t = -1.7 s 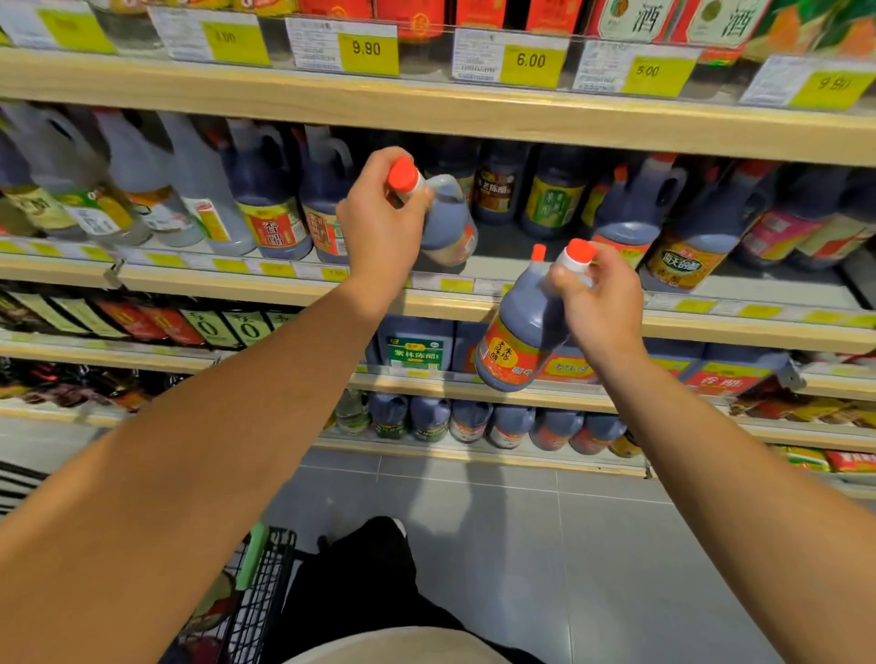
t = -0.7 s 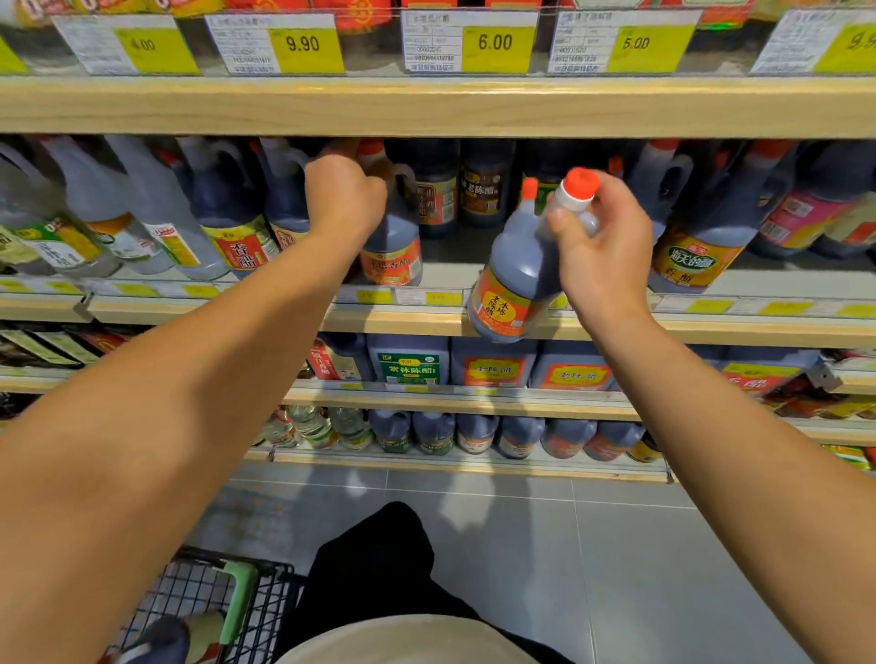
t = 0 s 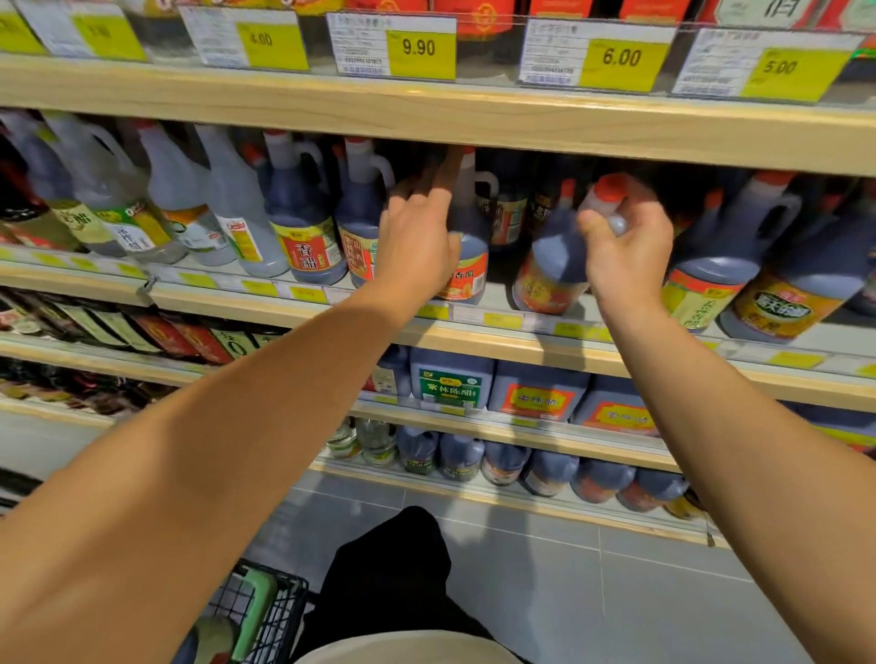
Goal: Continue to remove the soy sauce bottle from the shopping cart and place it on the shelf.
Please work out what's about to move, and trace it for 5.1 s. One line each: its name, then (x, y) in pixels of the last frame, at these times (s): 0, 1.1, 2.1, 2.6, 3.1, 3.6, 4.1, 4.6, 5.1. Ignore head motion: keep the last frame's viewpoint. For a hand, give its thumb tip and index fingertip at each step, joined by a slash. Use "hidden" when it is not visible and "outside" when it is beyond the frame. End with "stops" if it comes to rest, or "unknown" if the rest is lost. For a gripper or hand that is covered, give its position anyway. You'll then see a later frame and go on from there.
soy sauce bottle with orange and yellow label: (558, 260) (547, 244) stops
left hand: (451, 227)/(440, 206) outside outside outside outside outside outside outside (675, 635)/(661, 612)
right hand: (583, 212)/(590, 206) outside/(415, 549) outside outside outside outside outside/(131, 610) outside outside

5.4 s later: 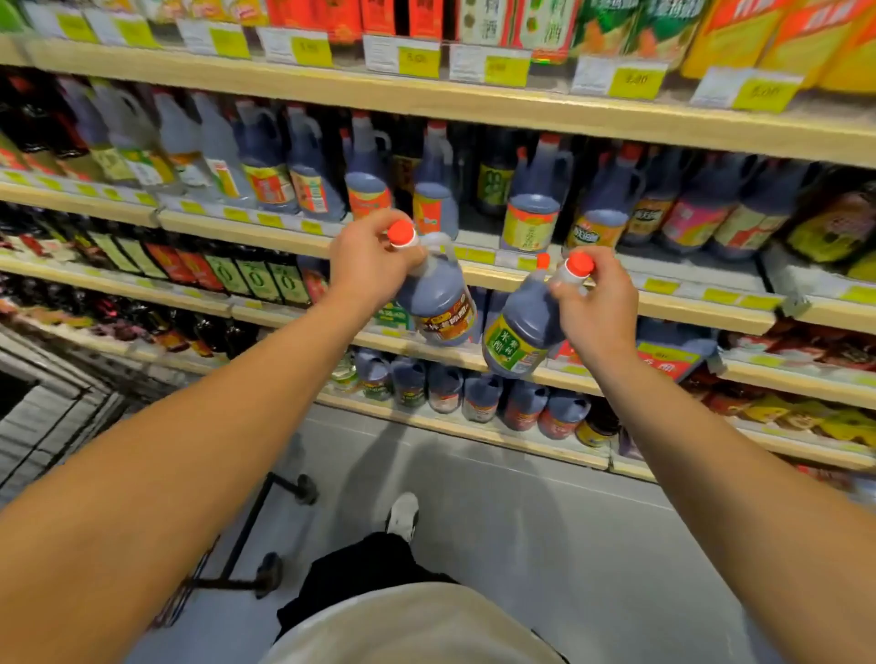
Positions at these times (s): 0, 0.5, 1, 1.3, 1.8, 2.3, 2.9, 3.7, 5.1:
soy sauce bottle with brown label: (438, 294) (475, 191) (484, 202) (485, 206) (480, 195) stops
soy sauce bottle with green label: (527, 322) (532, 254) (532, 248) (569, 251) (668, 238) (681, 220) (670, 218) hidden hidden
soy sauce bottle with dark red label: (108, 580) (108, 580) (108, 580) (108, 580) (108, 580) (108, 580) (108, 580) (108, 580) (110, 561)
left hand: (426, 252)/(415, 229) (461, 160)/(462, 143) (483, 150)/(464, 161) (488, 160)/(468, 171) (523, 218)/(503, 186) (547, 241)/(523, 206) (548, 259)/(517, 229) (234, 457)/(208, 437) (78, 548)/(50, 540)
right hand: (557, 281)/(566, 256) (565, 237)/(581, 220) (568, 228)/(586, 211) (598, 232)/(615, 210) (699, 217)/(718, 193) (695, 199)/(700, 185) (667, 211)/(696, 205) (285, 427)/(297, 370) (115, 476)/(103, 465)

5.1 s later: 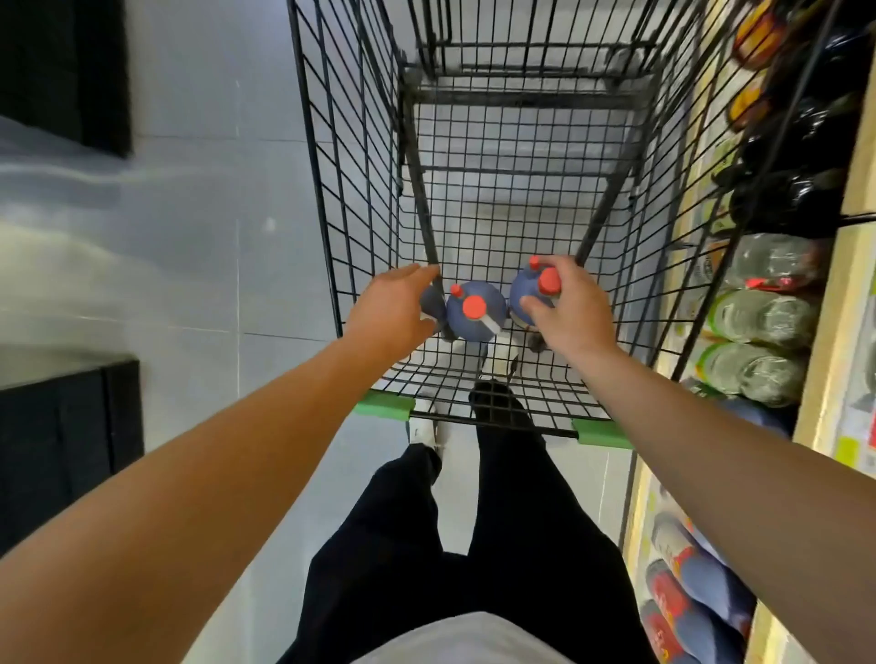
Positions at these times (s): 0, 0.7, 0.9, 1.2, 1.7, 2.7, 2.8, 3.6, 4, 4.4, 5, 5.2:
soy sauce bottle with dark red label: (431, 301) (422, 299) (423, 273) (443, 237) (429, 235) (357, 366) (350, 428) outside outside outside outside outside
soy sauce bottle with pink label: (476, 311) (476, 311) (476, 311) (476, 311) (476, 311) (535, 388) (567, 466) outside outside outside outside outside
soy sauce bottle with cream and red label: (534, 293) (544, 289) (552, 288) (556, 291) (551, 284) stops
left hand: (432, 318)/(434, 263) (404, 301)/(409, 289) (412, 273)/(411, 259) (419, 215)/(400, 208) (394, 215)/(375, 218) (331, 314)/(312, 288) (331, 370)/(308, 343) outside outside outside outside outside
right hand: (523, 299)/(535, 261) (554, 287)/(564, 267) (561, 286)/(570, 263) (564, 291)/(571, 265) (532, 280)/(539, 242) (577, 441)/(611, 426) (630, 568)/(679, 569) outside outside outside outside outside

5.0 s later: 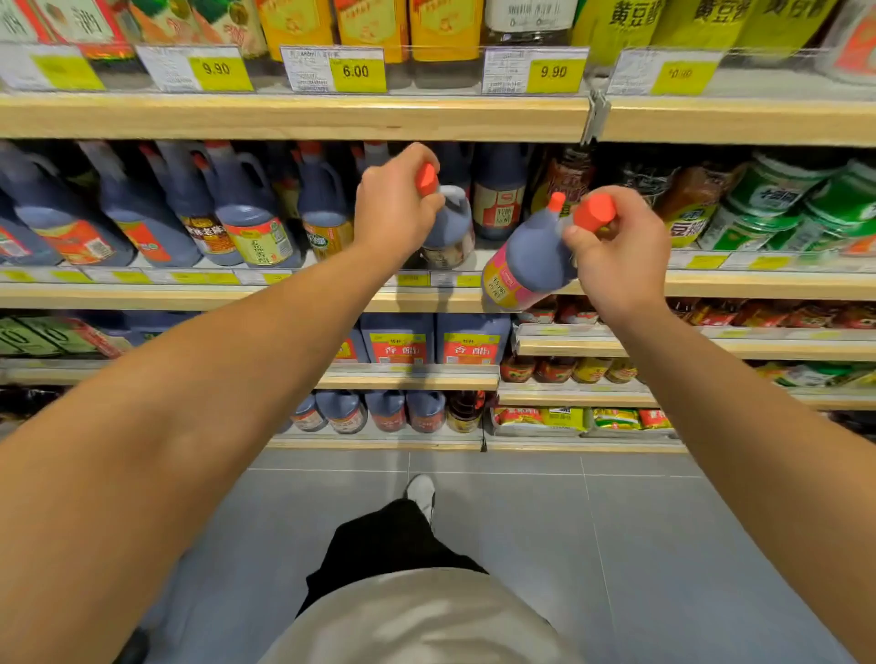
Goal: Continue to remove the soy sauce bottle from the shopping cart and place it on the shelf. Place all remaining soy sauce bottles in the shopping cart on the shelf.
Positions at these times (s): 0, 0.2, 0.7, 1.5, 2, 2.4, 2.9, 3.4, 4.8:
soy sauce bottle with dark red label: (448, 229) (443, 228) (420, 233) (429, 221) (418, 214) stops
soy sauce bottle with pink label: (531, 257) (527, 240) (495, 225) (475, 220) stops
left hand: (435, 195)/(434, 173) (432, 191)/(429, 167) (411, 200)/(407, 173) (411, 195)/(400, 194) (388, 325)/(359, 274) (186, 488)/(138, 437) outside outside outside
right hand: (570, 224)/(579, 212) (563, 211)/(573, 192) (515, 207)/(518, 179) (463, 154)/(474, 152) (452, 315)/(484, 265) (249, 467)/(261, 383) outside outside outside

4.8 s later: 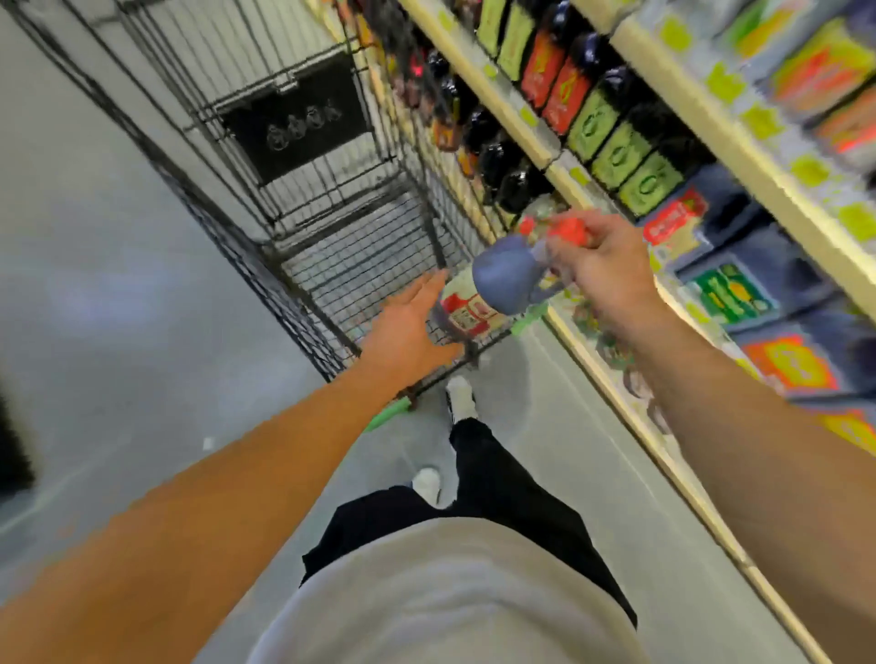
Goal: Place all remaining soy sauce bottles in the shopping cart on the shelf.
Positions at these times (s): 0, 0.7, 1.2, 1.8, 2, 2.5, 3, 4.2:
soy sauce bottle with cream and red label: (498, 282) (793, 553) outside outside outside outside outside outside
left hand: (462, 346)/(441, 270) (733, 656)/(762, 528) outside outside outside outside outside outside
right hand: (545, 245)/(549, 229) outside outside outside outside outside outside outside

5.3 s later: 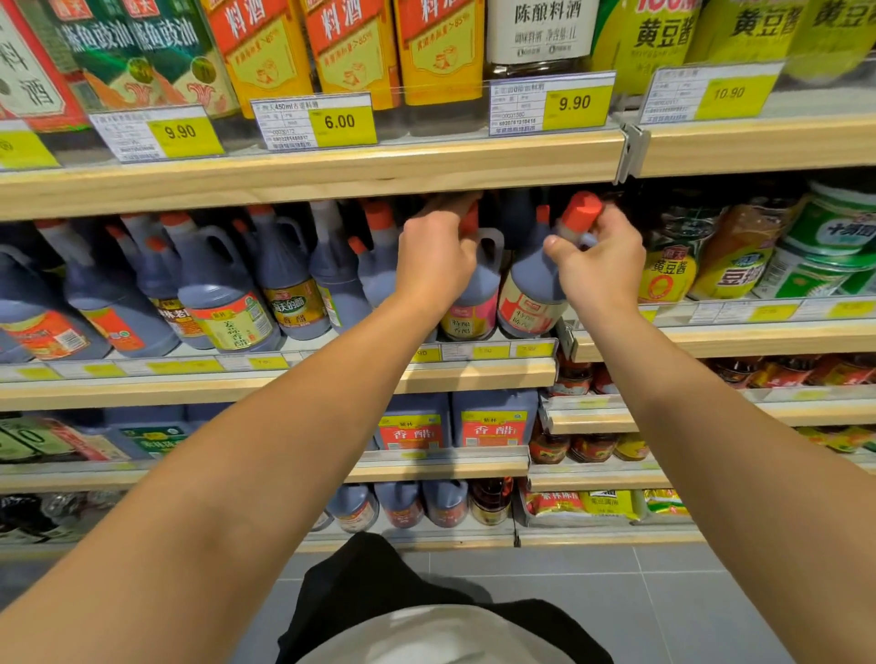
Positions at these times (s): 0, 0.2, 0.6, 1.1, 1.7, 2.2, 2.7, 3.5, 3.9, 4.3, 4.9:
left hand: (460, 235)/(449, 248) (460, 232)/(454, 235) (461, 242)/(463, 224) (473, 301)/(459, 247) (477, 316)/(454, 262) (469, 294)/(446, 234) (480, 307)/(448, 215) (491, 248)/(462, 246) (473, 234)/(461, 173) (465, 222)/(465, 180) (461, 231)/(454, 181)
right hand: (550, 237)/(566, 230) (550, 228)/(562, 219) (536, 239)/(549, 223) (539, 244)/(559, 229) (553, 238)/(556, 235) (568, 238)/(564, 238) (514, 287)/(555, 246) (504, 273)/(545, 285) (508, 289)/(547, 292) (508, 286)/(547, 293) (510, 280)/(549, 260)

